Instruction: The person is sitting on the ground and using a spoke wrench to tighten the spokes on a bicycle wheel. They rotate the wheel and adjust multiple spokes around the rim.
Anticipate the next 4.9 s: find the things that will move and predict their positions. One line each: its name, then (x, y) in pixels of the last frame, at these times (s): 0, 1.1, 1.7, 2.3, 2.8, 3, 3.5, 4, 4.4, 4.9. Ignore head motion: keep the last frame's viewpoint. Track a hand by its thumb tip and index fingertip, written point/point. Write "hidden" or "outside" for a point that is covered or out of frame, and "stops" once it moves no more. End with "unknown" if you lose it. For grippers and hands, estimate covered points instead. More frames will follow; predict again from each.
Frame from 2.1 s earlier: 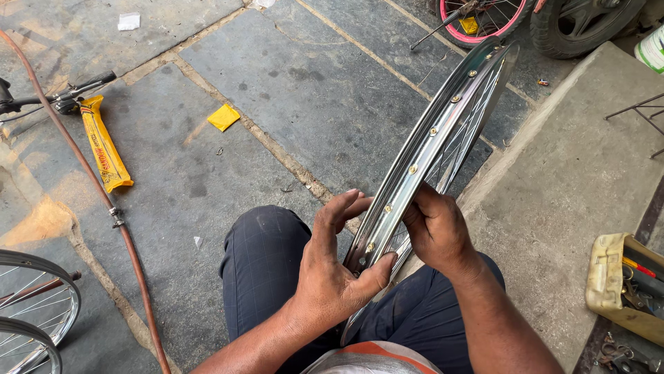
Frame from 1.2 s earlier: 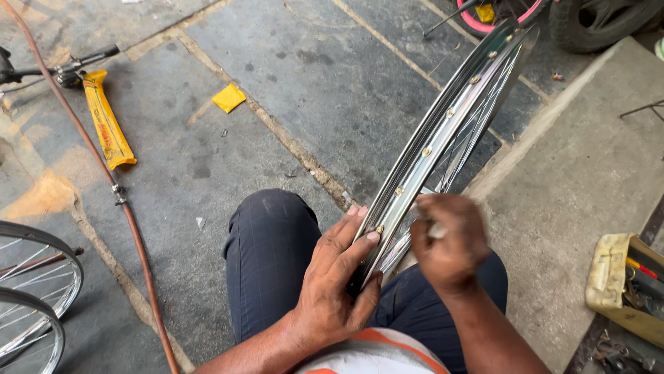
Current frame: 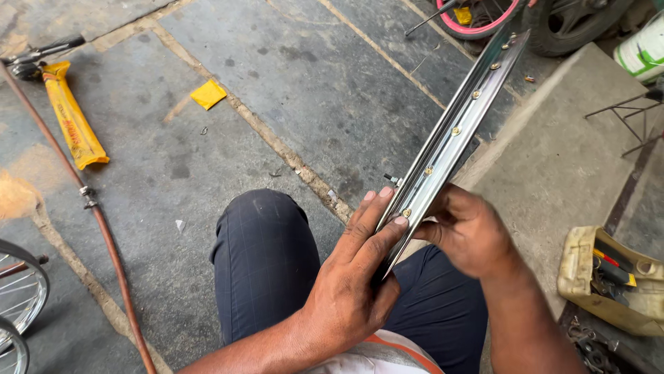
chrome spoked bicycle wheel: (446, 156) (449, 157) (445, 166) (445, 178) (444, 173) (443, 174) (442, 191) (447, 196) (439, 194) (429, 186)
small metal spoke wrench: hidden hidden hidden hidden hidden hidden hidden (463, 175) (451, 168) (429, 174)
left hand: (384, 278)/(401, 221) (382, 282)/(402, 224) (379, 278)/(393, 222) (362, 299)/(371, 267) (360, 299)/(369, 265) (361, 298)/(372, 267) (369, 316)/(352, 259) (399, 236)/(401, 159) (392, 241)/(395, 157) (378, 231)/(392, 169)
right hand: (414, 231)/(407, 210) (420, 233)/(404, 209) (411, 204)/(420, 196) (436, 185)/(421, 178) (435, 181)/(416, 174) (438, 208)/(426, 179) (438, 192)/(433, 184) (470, 176)/(477, 173) (454, 171)/(460, 167) (405, 159)/(396, 149)

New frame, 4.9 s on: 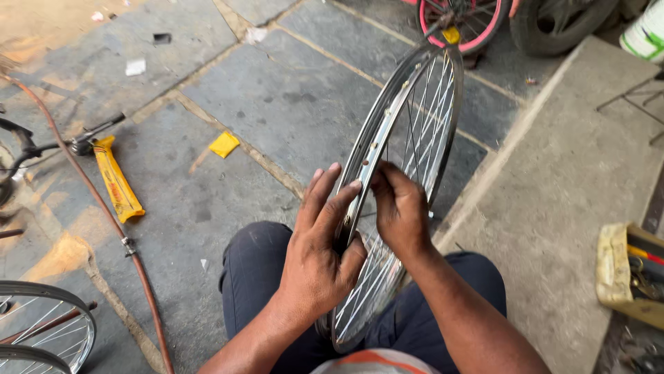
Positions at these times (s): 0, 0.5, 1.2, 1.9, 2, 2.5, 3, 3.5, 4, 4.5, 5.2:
chrome spoked bicycle wheel: (396, 197) (385, 198) (385, 194) (380, 196) (381, 195) (383, 198) (384, 196) (395, 194) (383, 186) (377, 190) (377, 183)
small metal spoke wrench: (398, 187) (380, 195) (382, 197) (377, 197) (376, 197) (379, 197) (381, 197) (376, 195) (372, 194) (359, 192) (359, 191)
left hand: (350, 244)/(352, 186) (344, 239)/(345, 185) (342, 241)/(345, 184) (342, 242)/(344, 186) (340, 241)/(343, 184) (341, 244)/(341, 188) (339, 245)/(339, 187) (350, 262)/(354, 201) (338, 250)/(342, 182) (335, 250)/(335, 184) (334, 253)/(337, 188)
right hand: (375, 176)/(367, 168) (356, 188)/(369, 176) (361, 191)/(364, 171) (367, 177)/(357, 166) (362, 192)/(363, 168) (360, 201)/(365, 187) (360, 198)/(365, 178) (381, 189)/(369, 183) (366, 170)/(354, 172) (358, 191)/(336, 179) (351, 199)/(348, 185)

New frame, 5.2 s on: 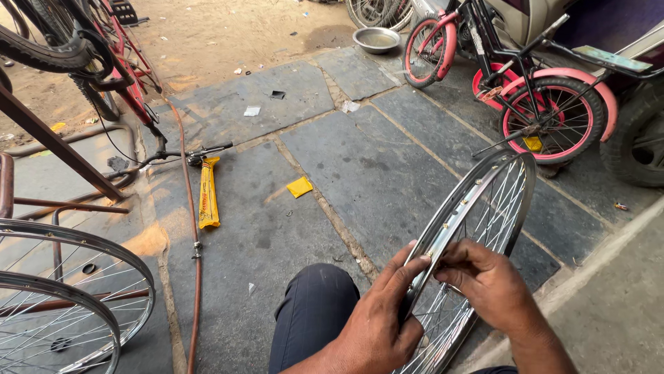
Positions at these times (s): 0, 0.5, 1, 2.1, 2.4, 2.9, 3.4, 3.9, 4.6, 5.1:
chrome spoked bicycle wheel: (461, 270) (466, 274) (467, 273) (476, 282) (478, 281) (470, 292) (474, 279) (471, 285) stops
small metal spoke wrench: (438, 272) (452, 279) (479, 274) hidden hidden (451, 287) (454, 287) (457, 287) (463, 289) (468, 290)
left hand: (405, 324)/(422, 263) (409, 328)/(428, 267) (402, 342)/(418, 295) (418, 328)/(438, 267) (420, 327)/(442, 268) (413, 329)/(433, 267) (404, 346)/(422, 286) (422, 327)/(438, 263) (422, 336)/(443, 277) (416, 338)/(428, 276)
right hand: (429, 277)/(428, 263) (430, 281)/(429, 256) (482, 275)/(493, 270) (437, 288)/(437, 274) (434, 269)/(431, 246) (440, 276)/(449, 274) (441, 298)/(437, 285) (447, 265)/(460, 275) (445, 277)/(450, 265) (438, 279)/(450, 270)

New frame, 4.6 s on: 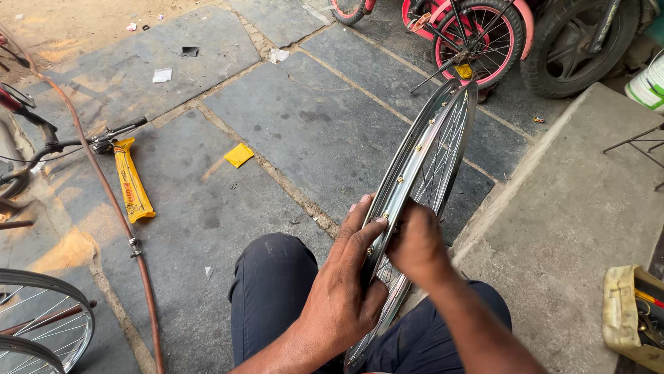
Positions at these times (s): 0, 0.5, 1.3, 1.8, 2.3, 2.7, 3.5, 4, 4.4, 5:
chrome spoked bicycle wheel: (412, 220) (411, 220) (410, 220) (412, 217) (407, 218) (415, 216) (421, 208) (415, 209) (411, 210) (420, 212)
left hand: (369, 282)/(380, 220) (364, 285)/(366, 222) (372, 273)/(384, 203) (370, 272)/(382, 200) (364, 278)/(372, 210) (370, 306)/(375, 244) (372, 285)/(389, 213) (367, 283)/(383, 211) (367, 278)/(372, 213) (375, 283)/(388, 213)
right hand: (388, 216)/(390, 204) (378, 221)/(388, 210) (394, 220)/(382, 208) (391, 228)/(400, 210) (382, 228)/(387, 218) (402, 243)/(395, 236) (393, 203)/(403, 194) (397, 230)/(403, 220) (385, 222)/(394, 223) (409, 217)/(397, 210)

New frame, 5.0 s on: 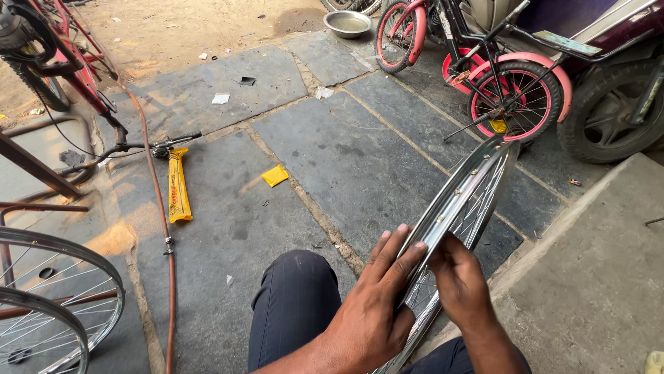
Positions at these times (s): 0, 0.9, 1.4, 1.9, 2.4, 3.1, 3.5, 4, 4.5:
small metal spoke wrench: hidden hidden (429, 263) (425, 303) (437, 288) (453, 269) (443, 266) (431, 264) (425, 270)
left hand: (396, 314)/(417, 247) (391, 315)/(418, 249) (389, 308)/(410, 243) (381, 334)/(398, 276) (396, 303)/(418, 234) (384, 329)/(400, 269) (391, 325)/(410, 264) (394, 310)/(415, 245) (394, 305)/(409, 241)
right hand: (434, 256)/(422, 247) (408, 255)/(407, 237) (417, 250)/(427, 250) (411, 286)/(419, 274) (423, 258)/(411, 239) (440, 250)/(447, 244) (423, 261)/(413, 246) (415, 247)/(428, 245) (410, 255)/(416, 246)

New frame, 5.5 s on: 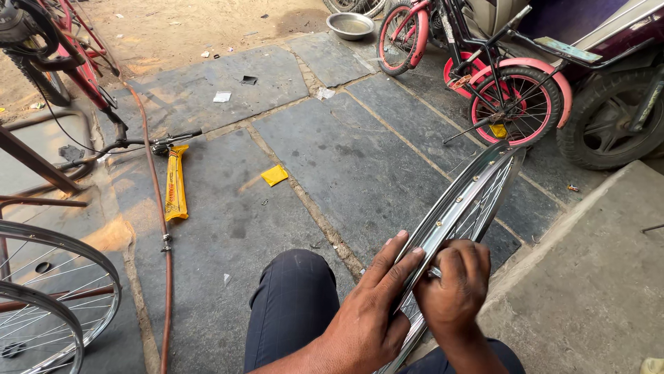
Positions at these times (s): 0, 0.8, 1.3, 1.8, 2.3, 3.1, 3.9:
small metal spoke wrench: (434, 272) (433, 270) (431, 272) (430, 271) (430, 271) hidden (450, 284)
left hand: (394, 316)/(419, 250) (383, 315)/(408, 252) (380, 324)/(397, 261) (392, 330)/(407, 270) (398, 311)/(421, 248) (392, 316)/(418, 250) (386, 329)/(399, 271)
right hand: (421, 242)/(438, 255) (413, 276)/(410, 245) (414, 265)/(431, 257) (415, 268)/(406, 273) (425, 260)/(436, 244) (412, 268)/(410, 234) (436, 262)/(445, 259)

